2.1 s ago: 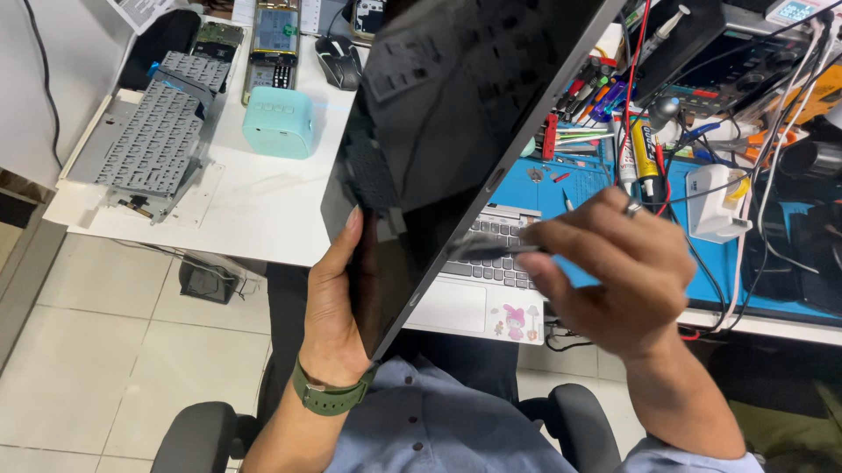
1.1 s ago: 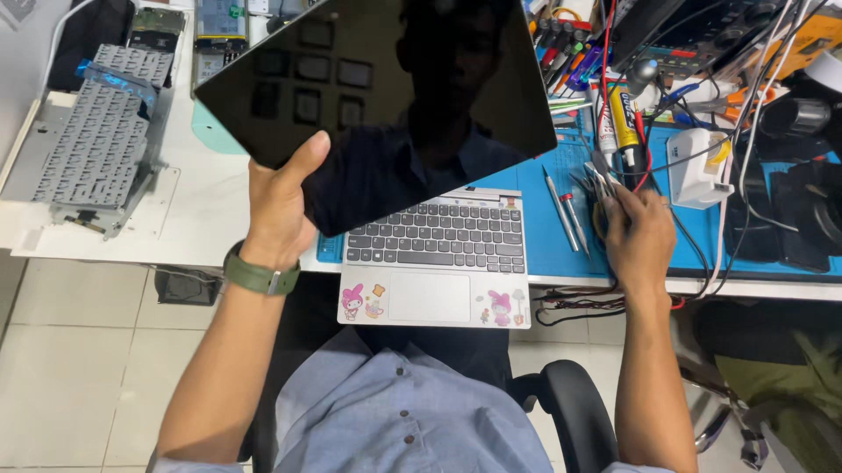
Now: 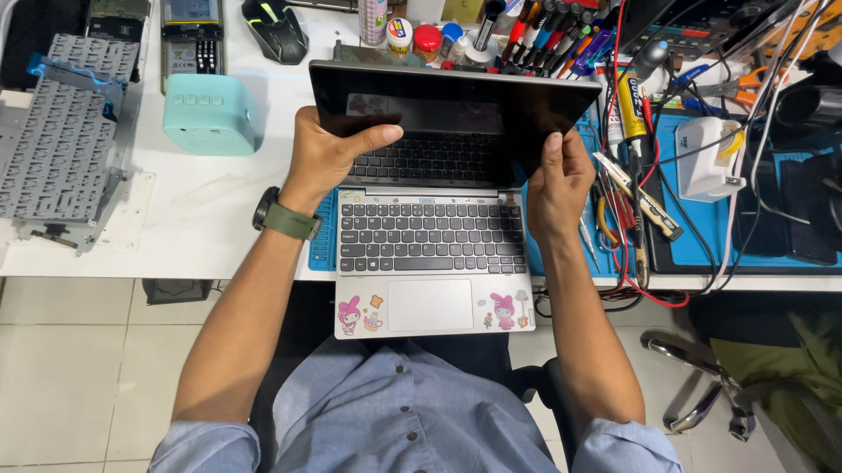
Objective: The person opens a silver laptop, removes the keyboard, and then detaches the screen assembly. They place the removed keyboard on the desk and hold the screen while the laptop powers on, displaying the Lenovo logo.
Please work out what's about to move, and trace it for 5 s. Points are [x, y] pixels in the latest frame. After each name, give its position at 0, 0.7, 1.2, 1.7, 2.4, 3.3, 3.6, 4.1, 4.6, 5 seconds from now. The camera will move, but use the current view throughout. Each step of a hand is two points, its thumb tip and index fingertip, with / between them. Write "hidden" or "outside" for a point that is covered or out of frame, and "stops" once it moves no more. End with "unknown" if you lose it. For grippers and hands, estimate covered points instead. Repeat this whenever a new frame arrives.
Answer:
detachable Lenovo laptop screen: [447, 126] [452, 130] [448, 143] [448, 134] [448, 144] [446, 125] stops
left hand: [404, 138]/[389, 118] [407, 144]/[394, 123] [377, 173]/[360, 169] [358, 180]/[344, 183] [326, 318]/[307, 297] [364, 324]/[335, 282] [363, 324]/[333, 283] [366, 324]/[336, 282] [365, 321]/[322, 267] [318, 268]/[317, 271]
right hand: [564, 148]/[550, 142] [566, 150]/[552, 149] [571, 164]/[560, 156] [577, 152]/[568, 141] [576, 163]/[608, 135] [576, 122]/[592, 110] stops

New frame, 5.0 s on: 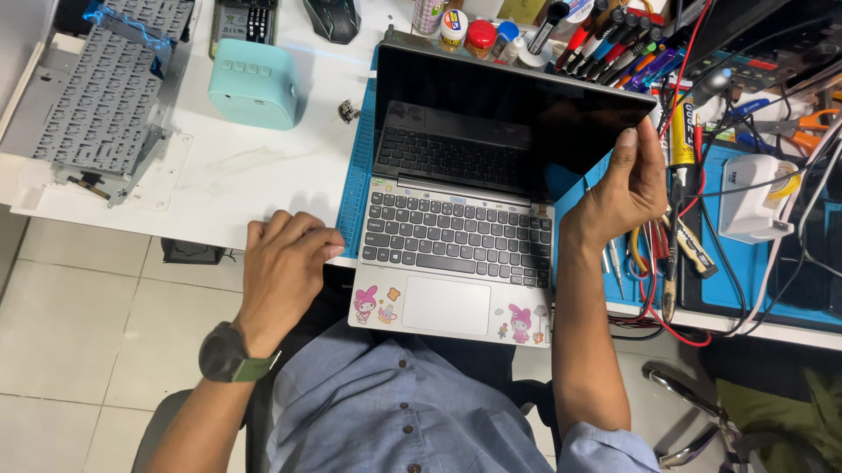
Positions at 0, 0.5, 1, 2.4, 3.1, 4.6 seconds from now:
detachable Lenovo laptop screen: [496, 125] [494, 122] [491, 123] [447, 124] [475, 134] [494, 105]
silver laptop keyboard base with stickers: [455, 259] [455, 259] [455, 259] [462, 282] [456, 274] [460, 272]
left hand: [342, 252]/[340, 255] [356, 322]/[333, 331] [358, 210]/[359, 195] [343, 105]/[351, 82] [339, 105]/[350, 88] [376, 299]/[395, 279]
right hand: [630, 142]/[652, 131] [631, 141]/[651, 130] [629, 140]/[650, 129] [755, 185]/[691, 117] [735, 177]/[698, 116] [561, 309]/[538, 340]

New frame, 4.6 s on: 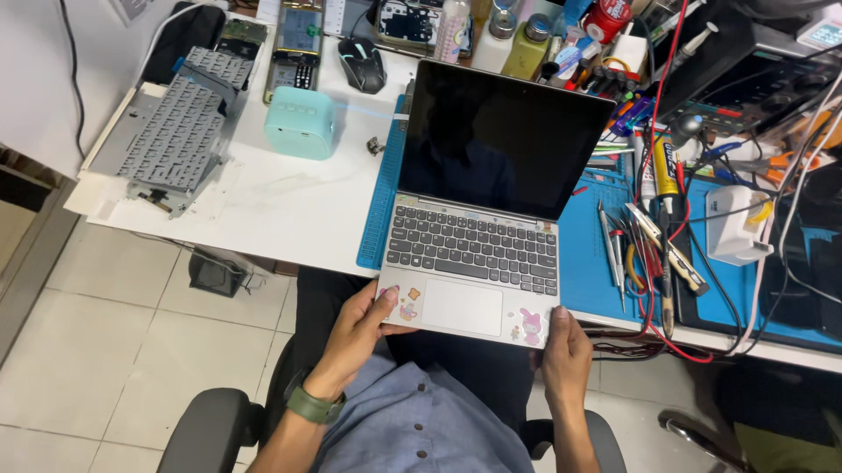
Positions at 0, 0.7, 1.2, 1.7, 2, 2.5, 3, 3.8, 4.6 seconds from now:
detachable Lenovo laptop screen: [497, 141] [497, 138] [497, 138] [498, 145] [502, 144] [498, 165] [502, 151] stops
loose black keyboard with silver back: [182, 122] [186, 105] [291, 172] [350, 243] [353, 243] [351, 246] [351, 247] [487, 255] [482, 254]
left hand: [395, 301]/[411, 286] [206, 157]/[136, 108] [254, 301]/[308, 235] [317, 329]/[373, 287] [320, 327]/[379, 289] [320, 329]/[369, 290] [322, 335]/[373, 295] [399, 262]/[407, 238] [380, 226]/[404, 187]
right hand: [562, 317]/[543, 347] [557, 317]/[541, 348] [638, 138]/[621, 136] [616, 115]/[617, 120] [627, 118]/[619, 118] [625, 159]/[619, 169] [626, 118]/[610, 128] [563, 261]/[562, 252] [570, 315]/[568, 302]

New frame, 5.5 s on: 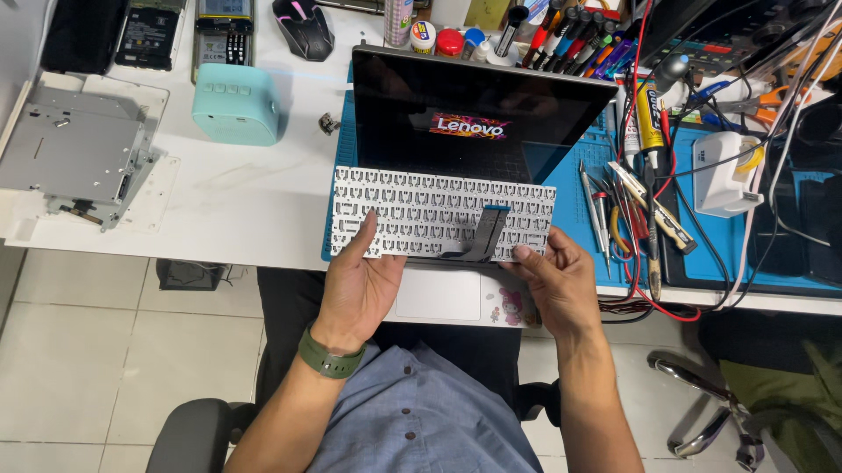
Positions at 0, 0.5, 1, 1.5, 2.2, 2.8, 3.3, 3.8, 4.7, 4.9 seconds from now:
detachable Lenovo laptop screen: [474, 118] [474, 118] [474, 118] [474, 118] [474, 118] [474, 118] [474, 118] [474, 118] [475, 100] [474, 91]
silver laptop keyboard base with stickers: [445, 276] [445, 276] [445, 276] [445, 276] [445, 276] [445, 276] [445, 276] [445, 276] [464, 235] [457, 227]
loose black keyboard with silver back: [442, 217] [441, 244] [440, 243] [348, 213] [94, 203] [234, 195] [246, 197] stops
mint green cube speaker: [237, 104] [237, 104] [237, 104] [237, 104] [237, 104] [237, 104] [238, 93] [216, 83] [210, 92] [210, 92]
left hand: [371, 240]/[381, 219] [311, 230]/[390, 193] [362, 249]/[380, 237] [336, 153]/[327, 132] [255, 202]/[257, 205] [325, 188]/[320, 190] [284, 120]/[153, 52] [275, 108]/[185, 59] [388, 292]/[387, 261] [387, 283]/[390, 272]
right hand: [520, 256]/[527, 231] [537, 277]/[539, 263] [547, 254]/[563, 214] [491, 315]/[474, 307] [520, 275]/[508, 262] [513, 274]/[500, 263] [524, 273]/[509, 262] [588, 257]/[595, 229] [544, 67]/[578, 84] [544, 51]/[558, 65]

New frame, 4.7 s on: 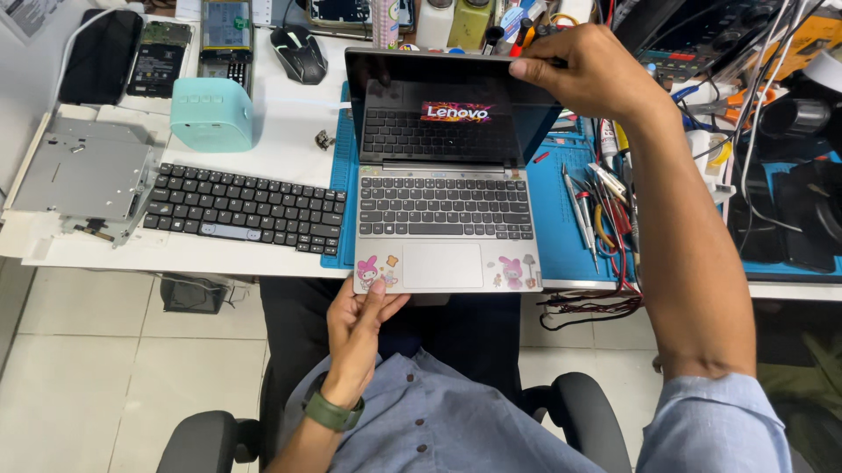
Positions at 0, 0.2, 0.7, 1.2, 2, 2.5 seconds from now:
detachable Lenovo laptop screen: [454, 110] [452, 103] [436, 129] [439, 207] [452, 97] [451, 118]
silver laptop keyboard base with stickers: [446, 229] [440, 223] [433, 218] [434, 265] [434, 219] [434, 223]
left hand: [381, 292]/[380, 265] [380, 284]/[384, 276] [377, 284]/[388, 291] stops
right hand: [512, 77]/[545, 91] [512, 63]/[526, 75] [503, 146]/[515, 120] [483, 259]/[483, 246] [504, 46]/[516, 48] [519, 103]/[538, 101]

